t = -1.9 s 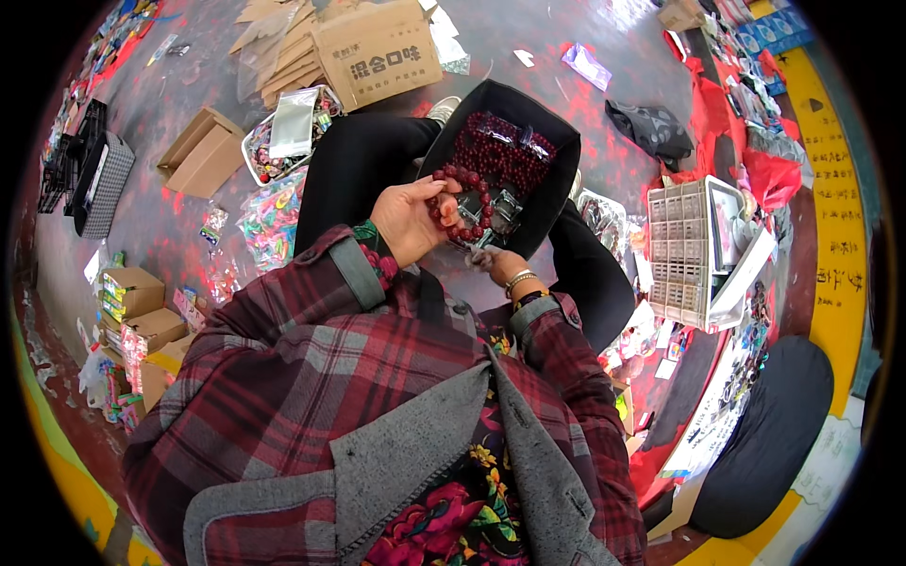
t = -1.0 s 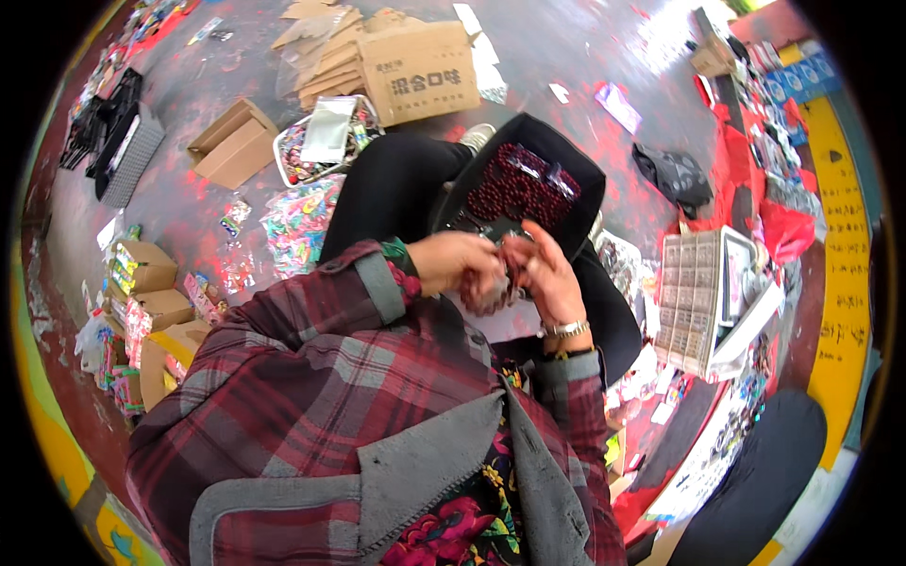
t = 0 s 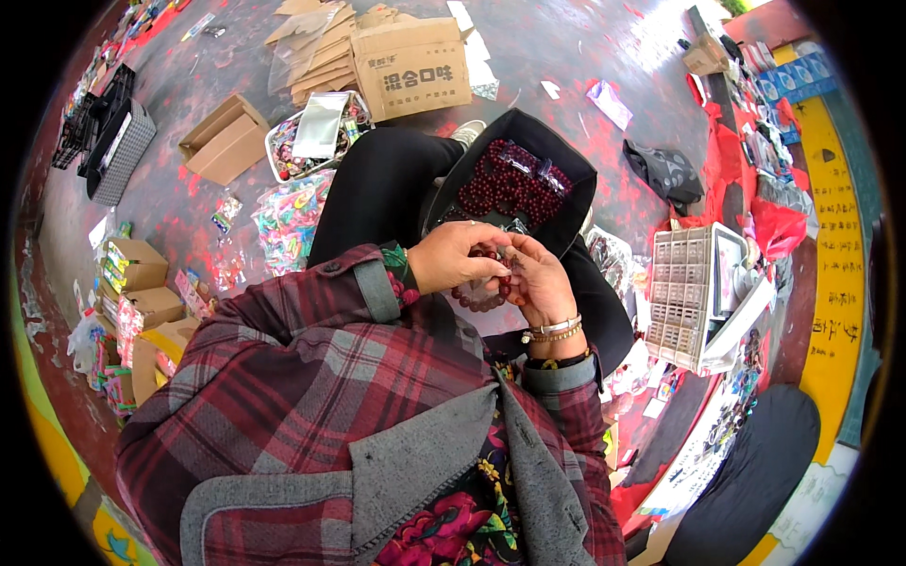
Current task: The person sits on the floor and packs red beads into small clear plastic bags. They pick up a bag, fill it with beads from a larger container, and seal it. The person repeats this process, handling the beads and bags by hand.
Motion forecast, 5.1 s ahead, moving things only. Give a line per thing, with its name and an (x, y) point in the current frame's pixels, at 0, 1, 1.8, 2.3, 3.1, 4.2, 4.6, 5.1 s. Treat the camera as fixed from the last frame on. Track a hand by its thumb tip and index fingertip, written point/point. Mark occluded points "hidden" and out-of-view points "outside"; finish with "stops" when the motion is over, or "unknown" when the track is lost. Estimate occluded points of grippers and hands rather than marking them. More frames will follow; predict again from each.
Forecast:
red bead bracelet: (486, 283) (501, 273) (522, 282) (513, 283) (508, 285) stops
stack of plastic bags: (320, 125) (320, 125) (320, 125) (322, 131) (326, 136) (323, 127) (335, 134) (332, 138)
left hand: (499, 271)/(507, 249) (510, 253)/(512, 245) (335, 107)/(343, 111) (324, 152)/(325, 159) (317, 167)/(311, 178) (301, 157)/(299, 160) (313, 171)/(310, 168) (312, 175)/(312, 177)
right hand: (509, 246)/(503, 239) (494, 282)/(486, 244) (538, 259)/(514, 257) (527, 260)/(507, 264) (520, 262)/(501, 269) (517, 265)/(501, 274) stops

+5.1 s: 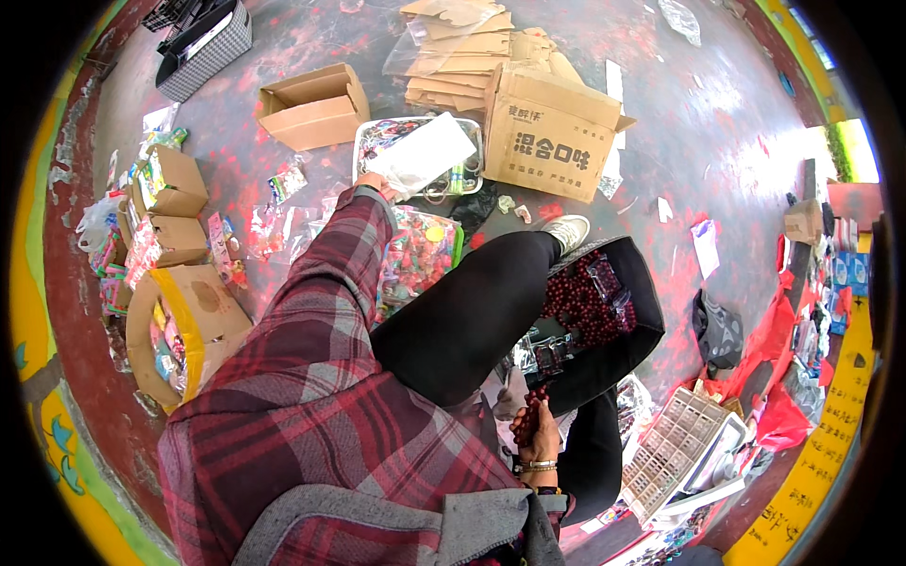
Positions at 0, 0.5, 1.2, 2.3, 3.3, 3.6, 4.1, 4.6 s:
red bead bracelet: (528, 416) (526, 414) (527, 413) (610, 474) (644, 496) (640, 485) (639, 514) (612, 482)
small clear plastic bag: hidden hidden hidden (556, 488) (581, 467) (587, 454) (592, 477) (570, 467)
stack of plastic bags: (425, 154) (424, 151) (423, 177) stops
left hand: (386, 180)/(386, 180) (386, 166)/(394, 168) (442, 123)/(443, 119) (557, 489)/(581, 473) (589, 451)/(585, 448) (597, 434)/(603, 423) (591, 449)/(598, 445) (579, 451)/(586, 445)
right hand: (547, 401)/(530, 400) (545, 399)/(527, 399) (545, 397)/(527, 396) (613, 467)/(617, 458) (632, 475)/(649, 477) (624, 468)/(644, 462) (624, 489)/(653, 489) (595, 473)/(604, 472)

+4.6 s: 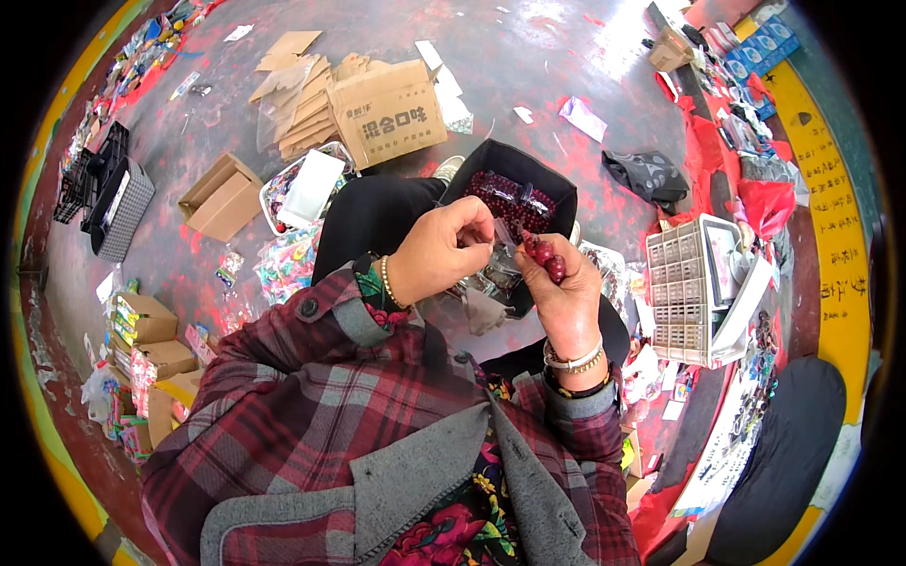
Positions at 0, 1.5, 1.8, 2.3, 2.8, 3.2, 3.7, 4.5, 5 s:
red bead bracelet: (544, 256) (563, 281) (560, 264) (541, 264) (537, 263) (554, 259) (587, 282) (521, 299) (506, 287)
small clear plastic bag: (493, 266) (504, 272) (507, 262) (499, 258) (496, 273) (500, 277) (496, 271) (511, 292) (503, 284)
left hand: (488, 248)/(489, 238) (500, 279)/(518, 219) (500, 271)/(512, 245) (500, 250)/(503, 247) (482, 252)/(494, 243) (481, 252)/(491, 245) (477, 245)/(480, 241) (497, 275)/(501, 269) (499, 266)/(506, 268)
right hand: (518, 257)/(526, 251) (539, 288)/(534, 283) (541, 273)/(541, 269) (533, 271)/(535, 261) (530, 270)/(531, 259) (534, 262)/(535, 262) (576, 273)/(567, 250) (536, 292)/(534, 287) (518, 265)/(516, 259)

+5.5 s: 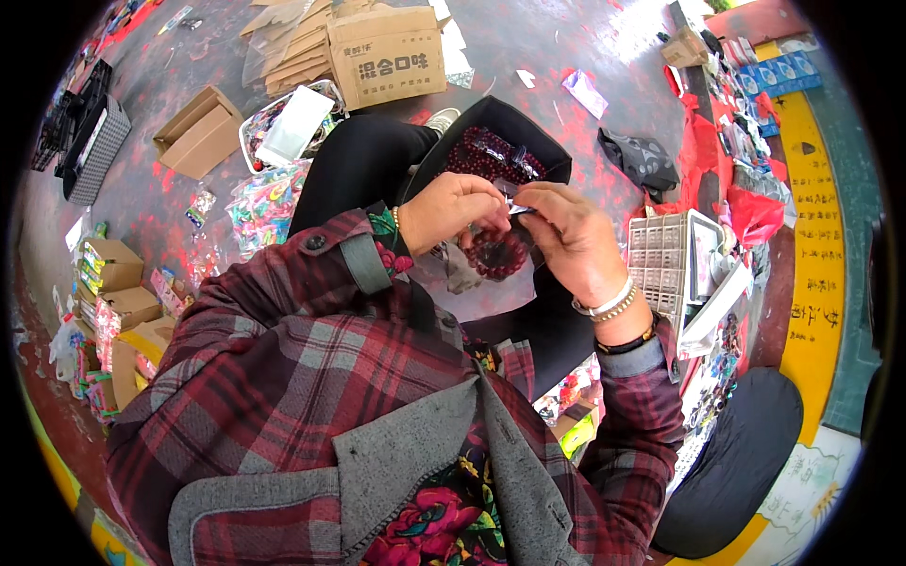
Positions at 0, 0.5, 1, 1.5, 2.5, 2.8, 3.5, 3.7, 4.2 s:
red bead bracelet: (494, 250) (500, 235) (504, 232) (497, 154) (502, 178) (474, 205) (486, 253) (490, 266) (505, 278)
small clear plastic bag: (494, 238) (500, 201) (511, 199) (492, 151) (502, 158) (493, 186) (508, 245) (514, 261) (522, 279)
left hand: (497, 204)/(505, 212) (477, 159)/(492, 175) (496, 202)/(506, 206) (472, 144)/(493, 146) (506, 175)/(521, 158) (477, 209)/(495, 198) (478, 269)/(499, 254) (486, 276)/(507, 259) (487, 294)/(513, 277)
right hand: (528, 219)/(525, 202) (529, 253)/(523, 223) (544, 226)/(525, 224) (524, 219)/(517, 214) (497, 234)/(489, 223) (550, 259)/(541, 246) (541, 255)/(524, 243) (530, 271)/(513, 253) (527, 290)/(524, 272)

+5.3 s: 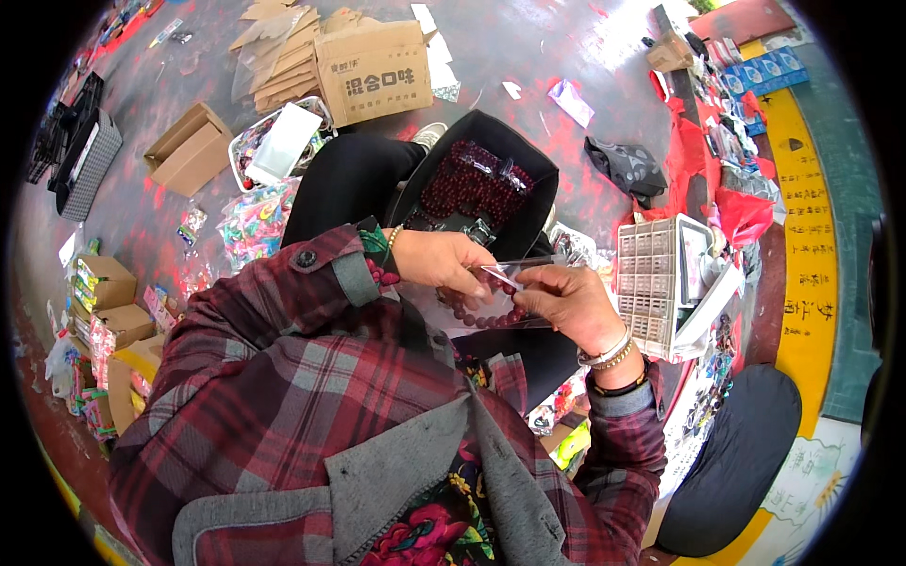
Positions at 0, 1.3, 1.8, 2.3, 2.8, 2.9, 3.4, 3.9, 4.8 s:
red bead bracelet: (481, 297) (475, 295) (478, 297) (477, 264) (493, 242) (495, 246) (485, 246) (490, 254) hidden
small clear plastic bag: (498, 293) (492, 293) (490, 293) (495, 240) (503, 216) (504, 218) (499, 220) (503, 227) (514, 215)
left hand: (481, 296)/(499, 295) (475, 310)/(499, 296) (480, 307)/(508, 291) (478, 236)/(514, 229) (481, 196)/(521, 194) (485, 200)/(522, 194) (483, 192)/(503, 196) (484, 197)/(496, 196) (509, 199)/(527, 197)
right hand: (525, 297)/(521, 285) (514, 287)/(508, 270) (510, 299)/(506, 277) (606, 237)/(600, 219) (534, 238)/(519, 225) (533, 238)/(522, 226) (531, 245)/(516, 233) (532, 248)/(516, 237) (540, 233)/(550, 214)

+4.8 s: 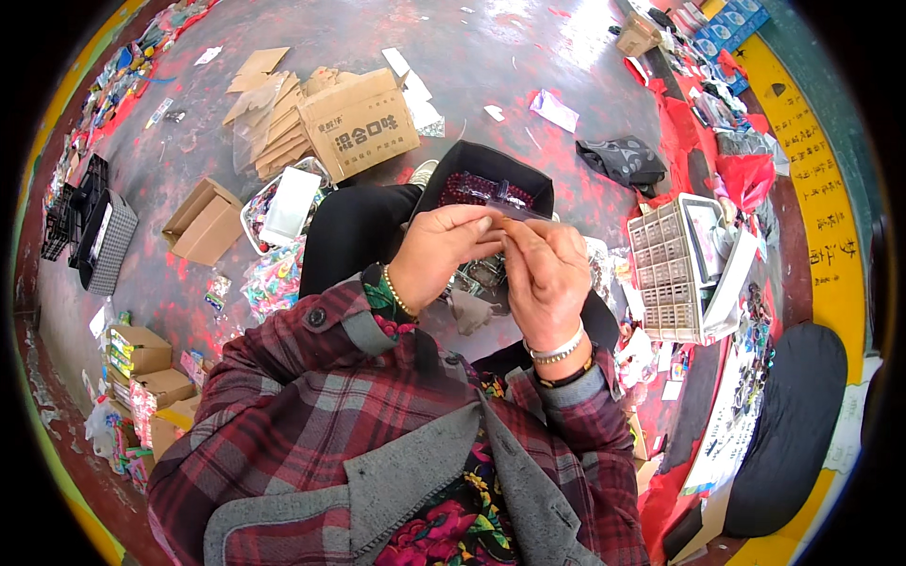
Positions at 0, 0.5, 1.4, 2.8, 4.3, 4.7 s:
small clear plastic bag: (488, 233) (479, 255) (514, 252) hidden (474, 218) (467, 218)
left hand: (483, 221)/(501, 215) (491, 249)/(506, 232) (480, 237)/(496, 232) unknown
right hand: (515, 245)/(515, 225) (511, 248)/(511, 235) (571, 227)/(570, 228) (426, 310)/(423, 306) (445, 322)/(458, 305) (478, 272)/(461, 290)

